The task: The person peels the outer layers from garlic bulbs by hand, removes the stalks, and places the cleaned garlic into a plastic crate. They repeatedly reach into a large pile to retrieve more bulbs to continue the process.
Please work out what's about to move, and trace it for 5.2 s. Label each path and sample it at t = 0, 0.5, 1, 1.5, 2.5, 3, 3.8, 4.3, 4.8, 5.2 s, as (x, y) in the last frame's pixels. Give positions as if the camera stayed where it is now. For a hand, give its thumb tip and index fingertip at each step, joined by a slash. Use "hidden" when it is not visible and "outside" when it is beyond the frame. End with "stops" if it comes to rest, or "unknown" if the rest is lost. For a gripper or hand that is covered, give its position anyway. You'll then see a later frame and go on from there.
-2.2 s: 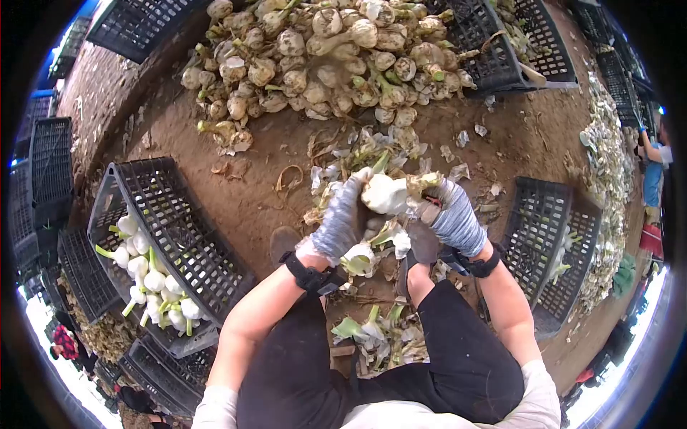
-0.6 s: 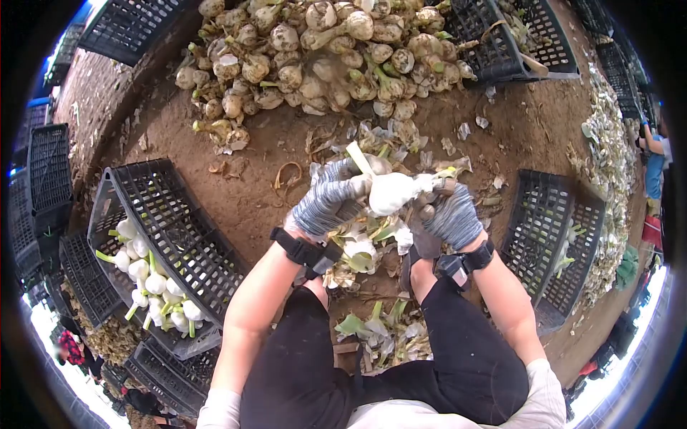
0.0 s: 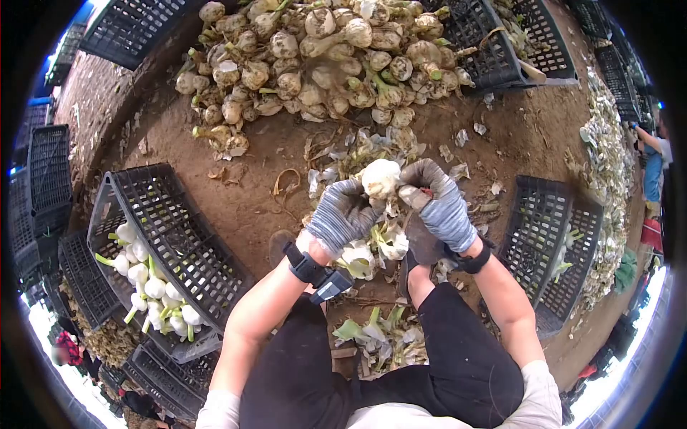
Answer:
garlic bulb: (380, 178) (382, 177) (440, 201) (547, 202) hidden hidden hidden hidden hidden hidden
garlic bulb: (237, 145) (237, 145) (237, 145) (236, 145) (378, 188) (380, 197) (359, 193) (376, 196) (365, 184) (359, 169)
left hand: (363, 176)/(381, 172) (363, 181)/(368, 174) (375, 190)/(364, 165) (253, 150)/(231, 139) (385, 211)/(369, 168) (373, 188)/(381, 176) (353, 153)/(368, 184) (367, 179)/(379, 176) (343, 175)/(357, 163) (337, 172)/(353, 169)
right hand: (408, 194)/(408, 175) (398, 195)/(398, 169) (460, 198)/(443, 178) (543, 200)/(542, 192) (398, 176)/(387, 166) (401, 197)/(391, 181) (381, 209)/(381, 196) (404, 195)/(391, 176) (401, 240)/(389, 230) (391, 194)/(393, 186)

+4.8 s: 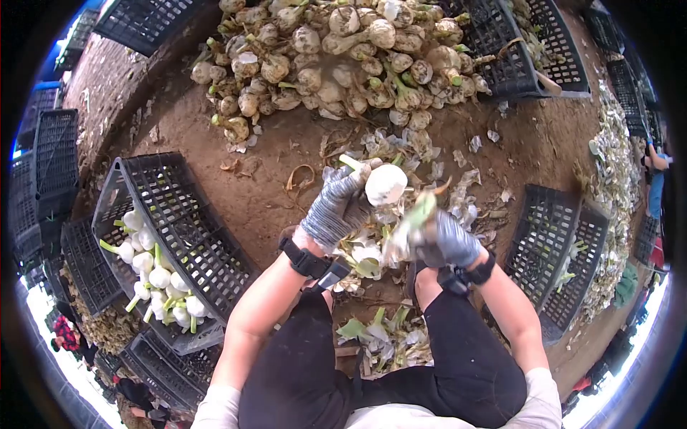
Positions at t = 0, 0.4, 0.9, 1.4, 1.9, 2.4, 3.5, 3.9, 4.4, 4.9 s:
garlic bulb: (385, 184) (378, 169) (392, 176) (393, 176) (394, 173) (194, 227) hidden hidden hidden hidden
left hand: (364, 173)/(376, 163) (356, 170)/(371, 169) (370, 170)/(371, 168) (371, 169)/(375, 168) (367, 168)/(376, 166) (178, 234)/(168, 223) unknown
right hand: (416, 241)/(404, 231) (410, 196)/(411, 187) (414, 176)/(412, 176) (414, 175)/(407, 179) (421, 187)/(421, 176) (459, 122)/(471, 96) unknown

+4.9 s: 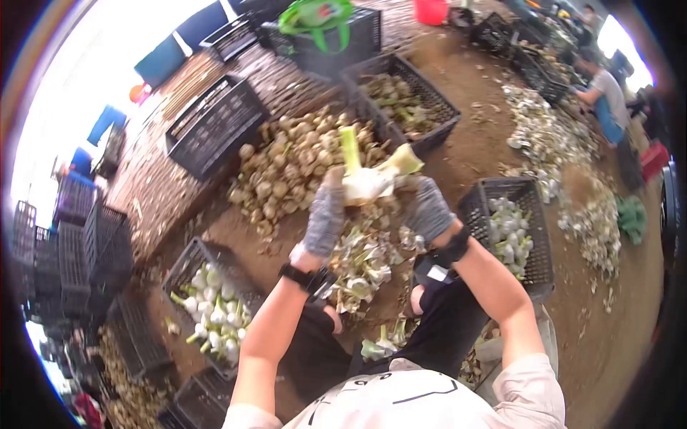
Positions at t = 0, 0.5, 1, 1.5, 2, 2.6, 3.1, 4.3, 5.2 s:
large garlic bulb: (363, 186) (363, 188) (350, 175) (356, 179) (369, 182) (376, 184) (374, 188) (358, 199) (359, 195)
left hand: (336, 175)/(353, 178) (355, 183)/(353, 172) (324, 178)/(340, 166) (334, 179)/(345, 179) (345, 178)/(348, 175) (352, 180)/(353, 170) (348, 181)/(353, 177) (344, 174)/(343, 181) (343, 176)/(341, 178)
right hand: (397, 192)/(385, 185) (407, 176)/(397, 174) (420, 192)/(398, 185) (377, 197)/(380, 188) (396, 167)/(391, 174) (399, 173)/(393, 173) (388, 183)/(387, 180) (378, 196)/(380, 190) (384, 188)/(382, 183)

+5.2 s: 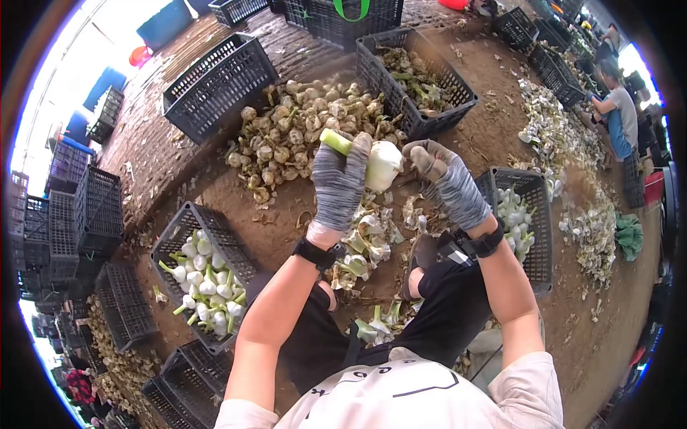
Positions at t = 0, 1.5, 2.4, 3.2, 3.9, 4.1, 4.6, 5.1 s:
large garlic bulb: (381, 165) (201, 211) hidden hidden hidden hidden hidden hidden
garlic bulb: hidden hidden hidden (337, 186) (349, 197) (352, 199) (361, 201) (361, 200)
left hand: (366, 142)/(362, 144) (196, 211)/(194, 195) (323, 190)/(325, 192) (346, 193)/(331, 173) (337, 186)/(353, 194) (340, 187)/(359, 204) (350, 186)/(360, 193) (349, 190)/(364, 196)
right hand: (412, 160)/(407, 155) (401, 150)/(394, 152) (336, 128)/(330, 122) (347, 175)/(346, 176) (366, 195)/(363, 191) (368, 196)/(364, 194) (376, 203)/(371, 197) (378, 205)/(376, 199)

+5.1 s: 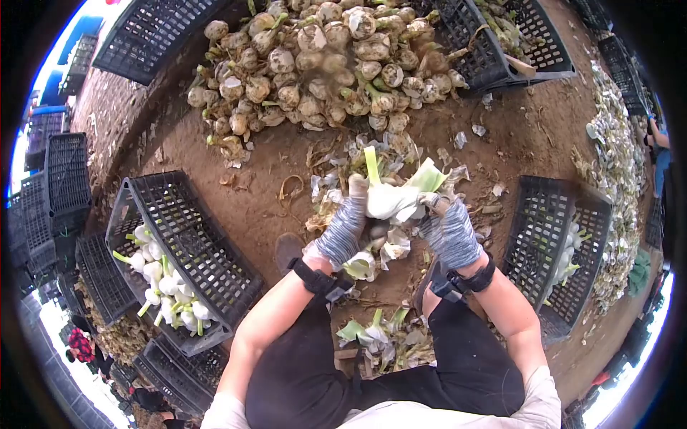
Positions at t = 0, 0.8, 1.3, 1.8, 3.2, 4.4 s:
garlic bulb: (386, 201) (393, 205) (395, 209) (372, 190) (357, 197) (364, 204)
left hand: (368, 183)/(393, 194) (387, 200)/(389, 186) (388, 206)/(393, 186) (357, 191)/(367, 182) (388, 194)/(368, 156) (380, 190)/(375, 161)
right hand: (414, 213)/(412, 198) (413, 209)/(411, 189) (410, 201)/(408, 184) (396, 252)/(392, 232) (396, 160)/(390, 157) (404, 196)/(400, 178)

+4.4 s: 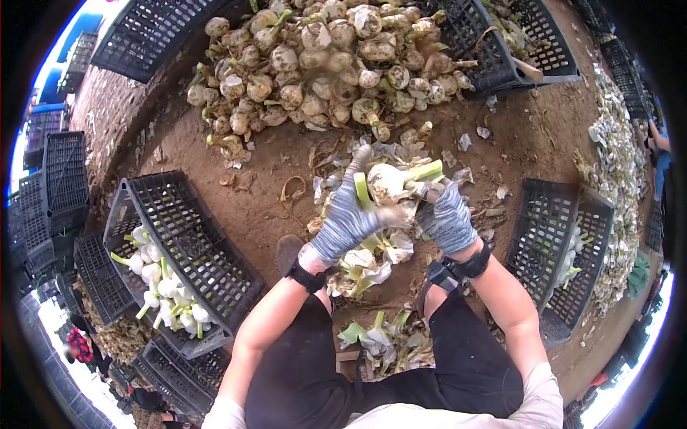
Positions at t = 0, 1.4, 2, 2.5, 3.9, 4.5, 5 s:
garlic bulb: (370, 209) (362, 214) (366, 221) (366, 227) hidden hidden hidden
garlic bulb: (386, 182) (403, 206) (402, 213) (406, 217) hidden hidden hidden
garlic bulb: (412, 139) (412, 139) (412, 139) (412, 139) (412, 137) (394, 174) (383, 198)
left hand: (388, 196)/(382, 165) (387, 211)/(390, 193) (390, 210)/(393, 185) (391, 211)/(392, 189) (136, 263)/(117, 258) (397, 200)/(383, 156) (370, 175)/(392, 199)
right hand: (411, 201)/(407, 182) (451, 169)/(432, 168) (413, 199)/(414, 191) (428, 202)/(417, 186) (405, 130)/(422, 128) (416, 169)/(407, 164) (412, 206)/(412, 184)

